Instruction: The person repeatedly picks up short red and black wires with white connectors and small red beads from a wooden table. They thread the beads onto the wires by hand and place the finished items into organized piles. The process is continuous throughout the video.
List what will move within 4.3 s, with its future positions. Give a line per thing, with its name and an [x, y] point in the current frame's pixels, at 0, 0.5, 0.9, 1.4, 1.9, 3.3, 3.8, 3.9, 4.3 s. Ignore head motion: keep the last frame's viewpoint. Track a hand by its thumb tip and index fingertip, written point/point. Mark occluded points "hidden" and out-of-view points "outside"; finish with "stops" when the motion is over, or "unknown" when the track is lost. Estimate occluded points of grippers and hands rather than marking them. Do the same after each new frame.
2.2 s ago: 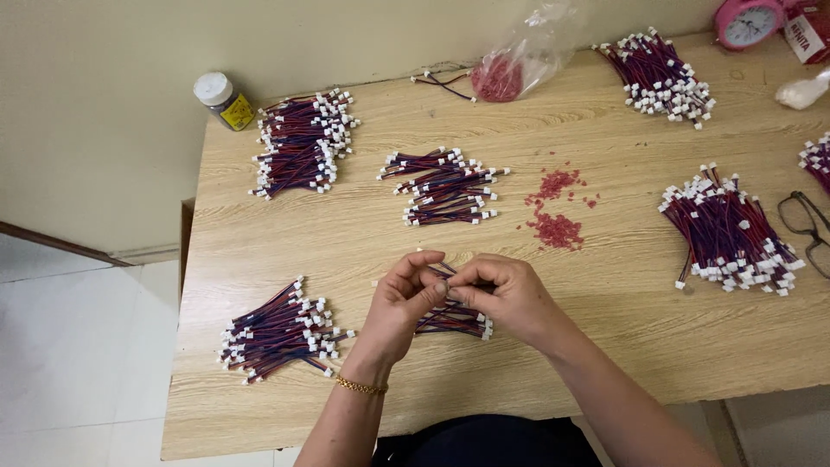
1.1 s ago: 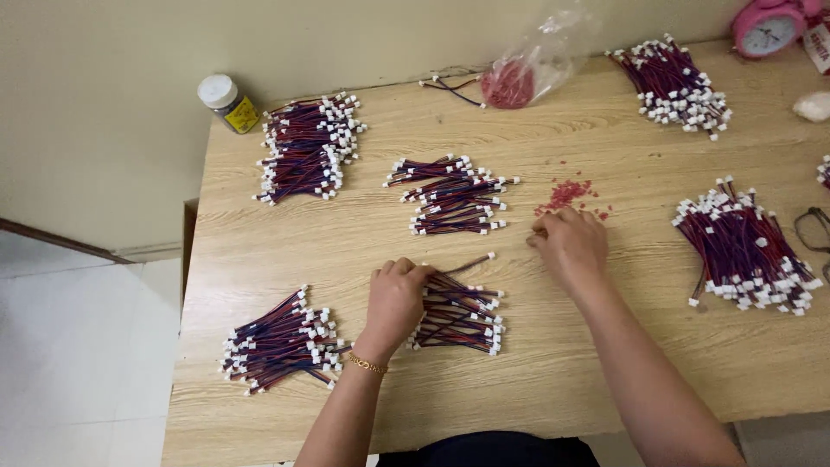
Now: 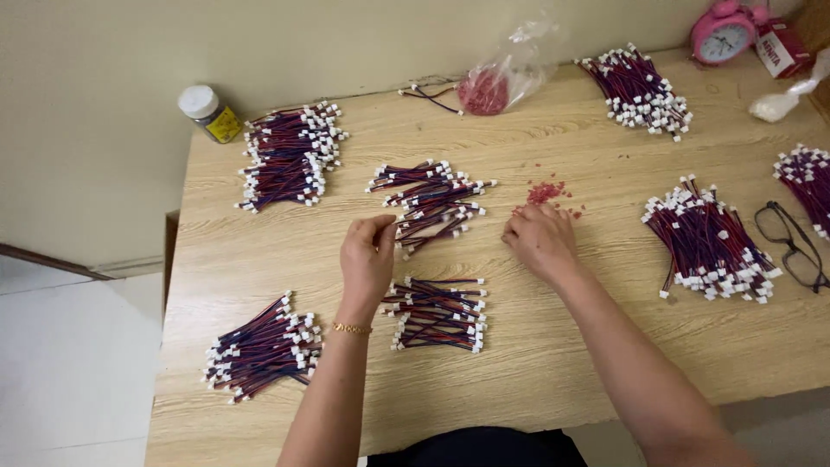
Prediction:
red and black wire with white connectors: [429, 217] [449, 231] [472, 242] [468, 270] [458, 281] [446, 279] stops
left hand: [394, 229]/[394, 219] [405, 250]/[407, 235] [423, 264]/[415, 242] [435, 278]/[424, 250] [430, 284]/[420, 255] [378, 271]/[379, 260] [393, 245]/[391, 236] [395, 244]/[391, 232] [415, 262]/[413, 253]
right hand: [504, 236]/[509, 235] [478, 257]/[476, 241] [447, 270]/[435, 264] [443, 282]/[443, 271] [436, 290]/[434, 284] [524, 245]/[520, 235] [530, 267]/[531, 258] [529, 261]/[530, 255] [504, 262]/[507, 259]

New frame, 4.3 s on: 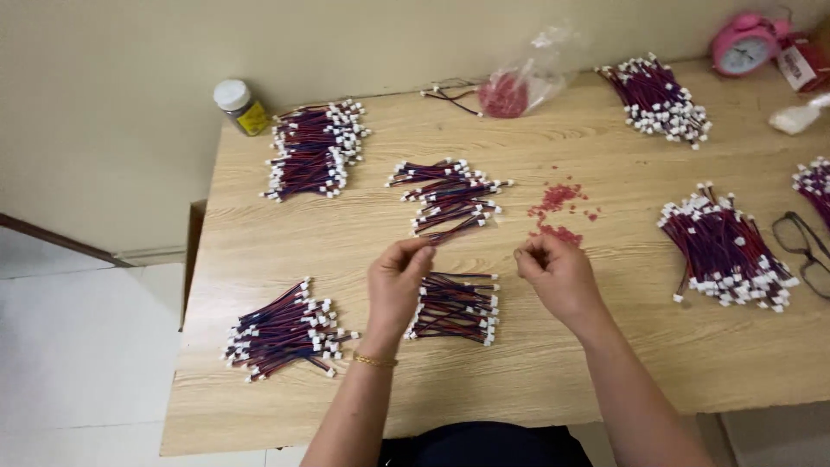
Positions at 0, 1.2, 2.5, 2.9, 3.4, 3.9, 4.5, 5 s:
red and black wire with white connectors: [456, 230] [491, 250] [480, 271] [475, 279] [466, 282] [480, 287] stops
left hand: [433, 250]/[431, 242] [444, 257]/[446, 248] [451, 270]/[444, 248] [446, 280]/[439, 251] [421, 258]/[415, 244] [421, 251]/[415, 247] [419, 256]/[413, 254] [426, 263]/[420, 260]
right hand: [519, 256]/[521, 254] [466, 259]/[465, 254] [451, 273]/[453, 269] [456, 288]/[453, 279] [451, 280]/[443, 275] [530, 237]/[534, 231] [525, 240]/[526, 237] [518, 233]/[523, 232]

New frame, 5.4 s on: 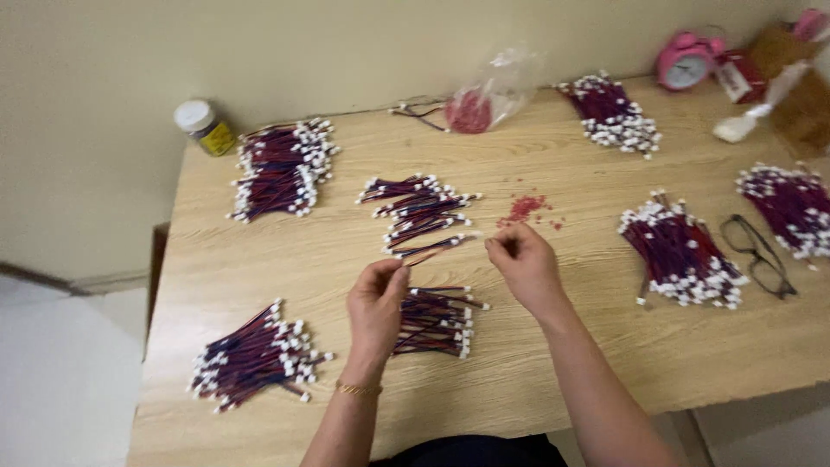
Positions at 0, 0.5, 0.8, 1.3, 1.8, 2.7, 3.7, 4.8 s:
red and black wire with white connectors: [437, 252] [453, 264] [474, 267] [470, 270] [454, 291] [440, 295] stops
red and black wire with white connectors: [427, 246] [427, 246] [427, 246] [427, 246] [427, 246] [427, 246] [425, 246] [436, 267]
left hand: [405, 271]/[401, 266] [420, 274]/[415, 268] [425, 276]/[427, 267] [430, 281]/[423, 268] [423, 289]/[417, 273] [389, 283]/[385, 266] [388, 263]/[388, 258] [408, 284]/[405, 276]
right hand: [492, 245]/[498, 239] [453, 272]/[449, 265] [452, 280]/[450, 266] [442, 281]/[435, 277] [433, 293]/[427, 290] [414, 293]/[404, 288] [510, 263]/[504, 250] [503, 268]/[502, 263]

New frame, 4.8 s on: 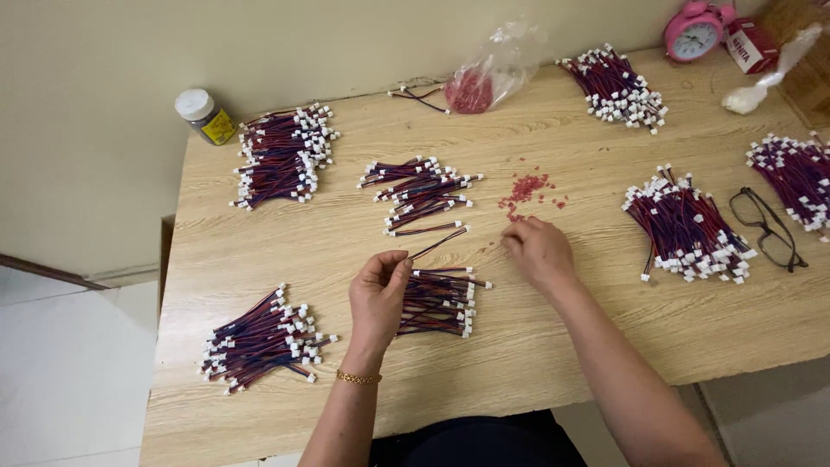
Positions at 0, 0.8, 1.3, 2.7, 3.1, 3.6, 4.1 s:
red and black wire with white connectors: [436, 244] [433, 249] [447, 253] [439, 280] [436, 288] [437, 301] [436, 269]
left hand: [409, 262]/[405, 255] [401, 262]/[400, 255] [403, 267]/[406, 257] [411, 283]/[403, 259] [417, 292]/[414, 269] [419, 307]/[416, 280] [393, 276]/[392, 266]
right hand: [505, 245]/[504, 241] [480, 244]/[483, 237] [423, 276]/[415, 262] [420, 281]/[416, 281] [417, 294]/[419, 295] [423, 315]/[419, 303] [479, 250]/[484, 235]

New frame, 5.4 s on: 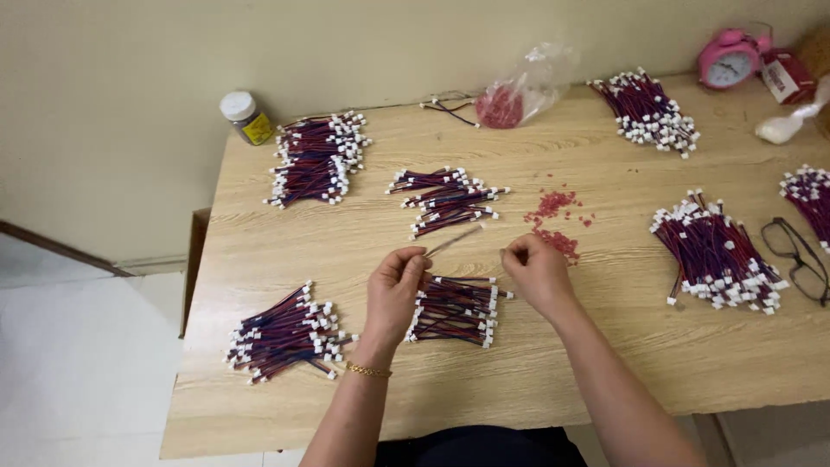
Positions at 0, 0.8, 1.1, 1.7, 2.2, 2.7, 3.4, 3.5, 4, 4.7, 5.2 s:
red and black wire with white connectors: [453, 241] [490, 270] [476, 280] [476, 287] [463, 292] [468, 291] [463, 288] [464, 283] [459, 271] [459, 271] hidden
red and black wire with white connectors: hidden hidden hidden hidden hidden hidden hidden [450, 219] [441, 222] [437, 225] [449, 237]
left hand: [418, 258]/[424, 252] [439, 274]/[438, 263] [439, 278]/[430, 259] [445, 286]/[436, 263] [433, 289]/[423, 261] [445, 289]/[441, 264] [443, 291]/[442, 264] [440, 291]/[440, 266] [409, 244]/[401, 236] [409, 237]/[401, 238] [424, 230]/[424, 226]
right hand: [503, 260]/[507, 256] [461, 282]/[456, 269] [457, 281]/[452, 276] [454, 292]/[454, 284] [445, 298]/[442, 292] [450, 296]/[450, 291] [450, 293]/[445, 285] [453, 286]/[448, 280] [525, 220]/[531, 217] [504, 232]/[504, 215] [476, 251]/[473, 242]

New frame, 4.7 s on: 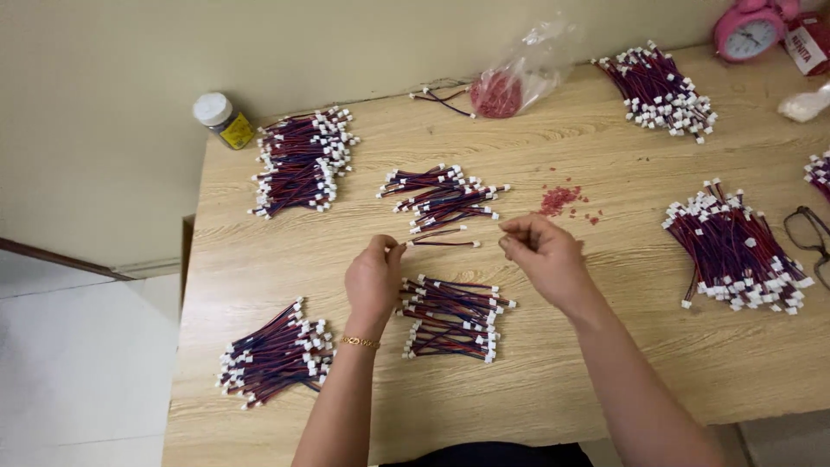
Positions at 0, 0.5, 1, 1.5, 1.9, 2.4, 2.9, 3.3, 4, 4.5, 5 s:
red and black wire with white connectors: [433, 235] [445, 259] [464, 273] [474, 292] [470, 306] [463, 309] [462, 306] [452, 315] [457, 287] stops
left hand: [403, 249]/[396, 250] [417, 253]/[417, 248] [426, 270]/[433, 261] [435, 283]/[436, 274] [438, 300]/[429, 283] [430, 302]/[423, 283] [428, 303]/[420, 278] [432, 320]/[427, 296] [413, 264]/[409, 256] [409, 258]/[410, 252] [398, 262]/[405, 253]
right hand: [505, 244]/[505, 226] [475, 274]/[471, 263] [465, 297]/[464, 283] [453, 301]/[451, 293] [445, 312]/[438, 304] [435, 311]/[433, 306] [447, 313]/[437, 309] [438, 324]/[429, 316] [530, 224]/[534, 212] [520, 216]/[530, 217] [521, 214]/[521, 210]

